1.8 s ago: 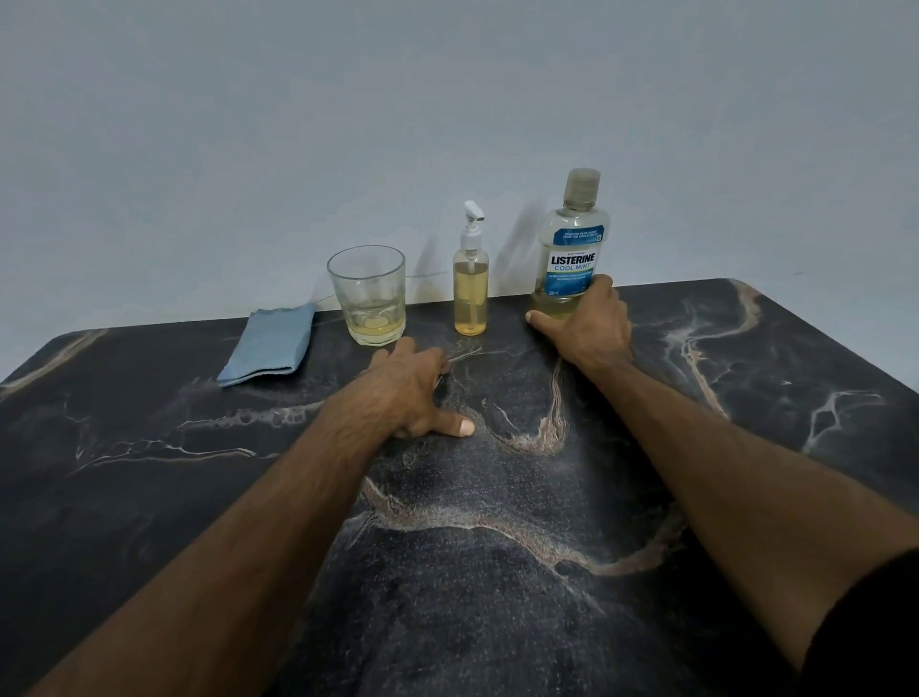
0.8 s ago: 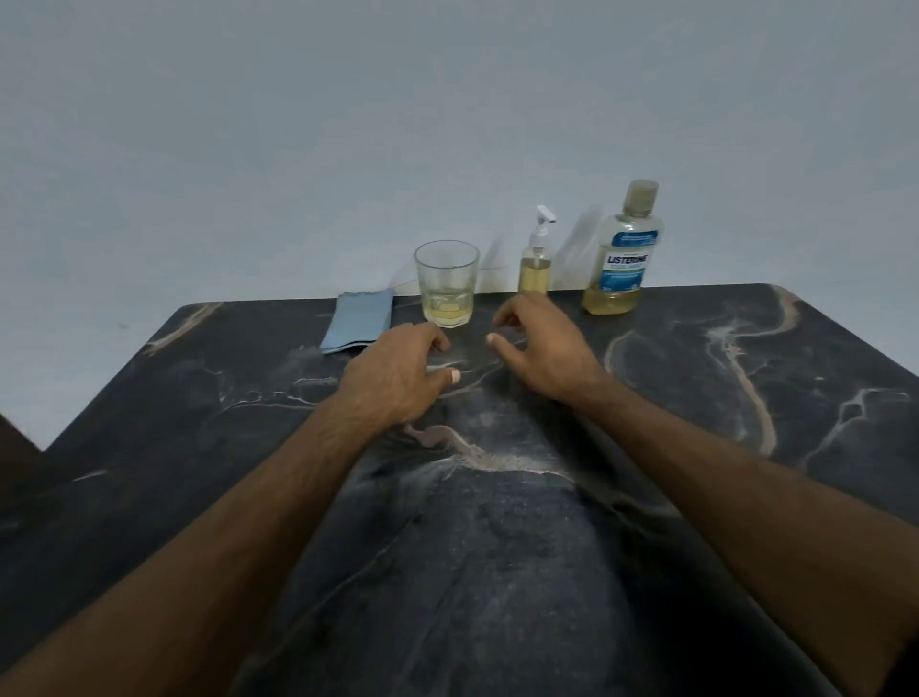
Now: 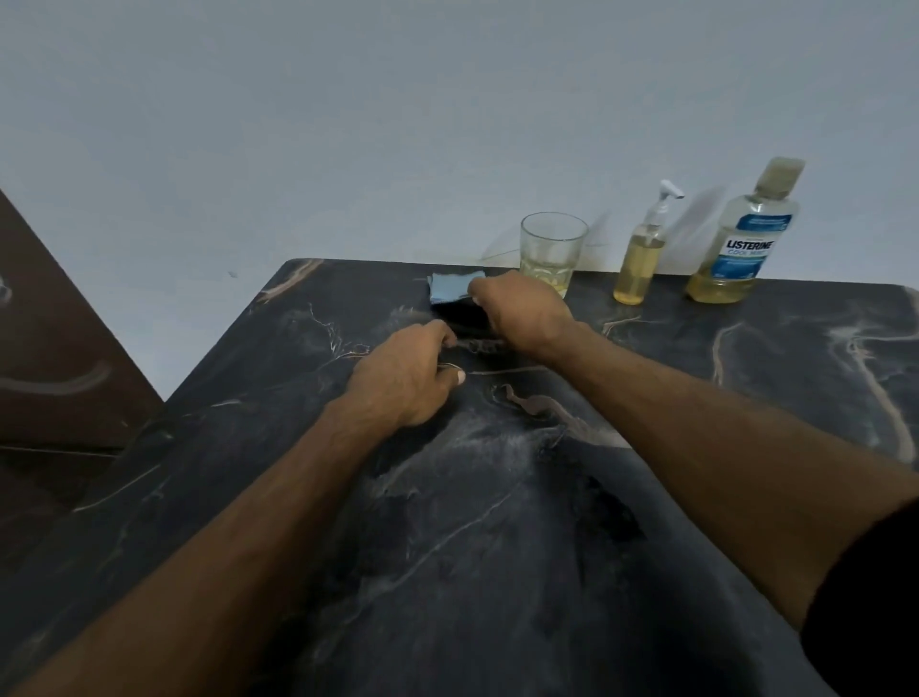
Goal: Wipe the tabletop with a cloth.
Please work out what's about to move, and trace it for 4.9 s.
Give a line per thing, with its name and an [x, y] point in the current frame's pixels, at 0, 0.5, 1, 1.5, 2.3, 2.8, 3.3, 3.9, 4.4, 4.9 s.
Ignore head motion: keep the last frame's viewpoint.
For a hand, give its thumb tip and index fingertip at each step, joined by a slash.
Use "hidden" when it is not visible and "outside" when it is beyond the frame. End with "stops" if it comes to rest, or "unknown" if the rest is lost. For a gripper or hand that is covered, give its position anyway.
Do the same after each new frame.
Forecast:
folded blue cloth: [459, 287] [721, 449] [853, 620] [753, 510] [641, 694] [544, 494] [678, 481] [432, 508] [714, 503] [612, 437]
left hand: [463, 369]/[452, 338] [598, 540]/[576, 469] [648, 651]/[601, 498] [636, 636]/[604, 492] [545, 481]/[552, 432] [491, 463]/[497, 412] [469, 427]/[469, 390] [457, 414]/[458, 379] [524, 511]/[499, 433] [524, 513]/[503, 423]
right hand: [492, 303]/[483, 292] [812, 468]/[775, 450] [868, 626]/[829, 549] [703, 493]/[711, 438] outside/[562, 582] [508, 502]/[500, 441] [640, 473]/[642, 415] [390, 511]/[385, 466] [675, 489]/[667, 429] [574, 428]/[573, 380]

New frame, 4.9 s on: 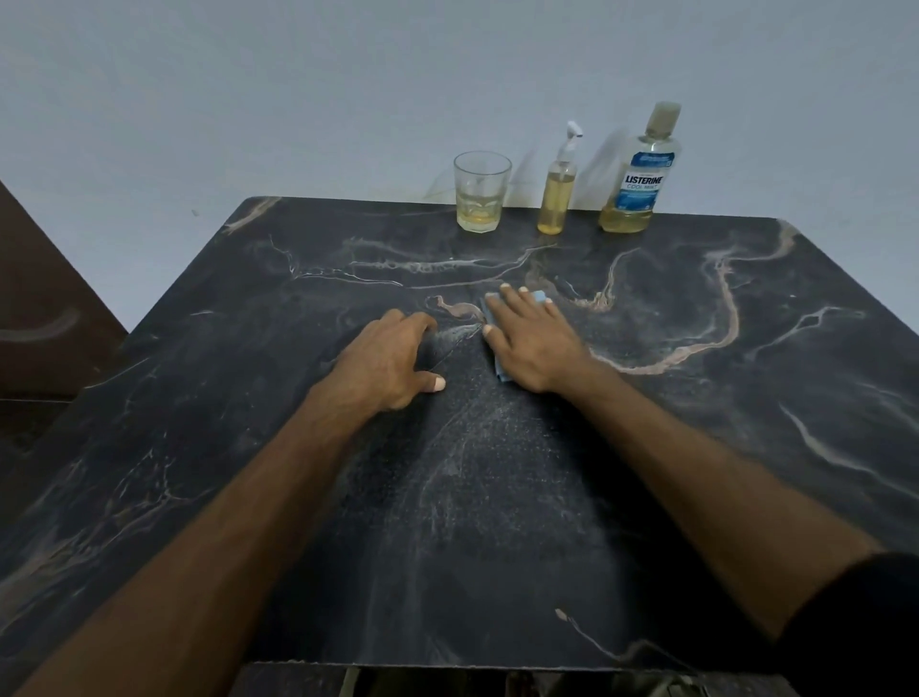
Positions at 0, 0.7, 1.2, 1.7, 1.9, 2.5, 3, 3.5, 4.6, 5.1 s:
folded blue cloth: [520, 333] [524, 288] [462, 338] [523, 269] [409, 288] [491, 342] [356, 341] [498, 270] [405, 259] [405, 223]
left hand: [444, 383]/[431, 321] [446, 385]/[435, 318] [422, 323]/[421, 319] [398, 271]/[406, 264] [380, 252]/[390, 247] [351, 257]/[357, 247] [337, 258]/[344, 243] [380, 306]/[374, 280] [371, 327]/[356, 265] [373, 331]/[367, 270]
right hand: [487, 324]/[491, 291] [504, 285]/[516, 260] [444, 331]/[440, 296] [501, 261]/[510, 241] [389, 290]/[392, 269] [472, 334]/[467, 299] [323, 335]/[316, 304] [482, 268]/[490, 257] [379, 284]/[387, 257] [375, 237]/[390, 224]

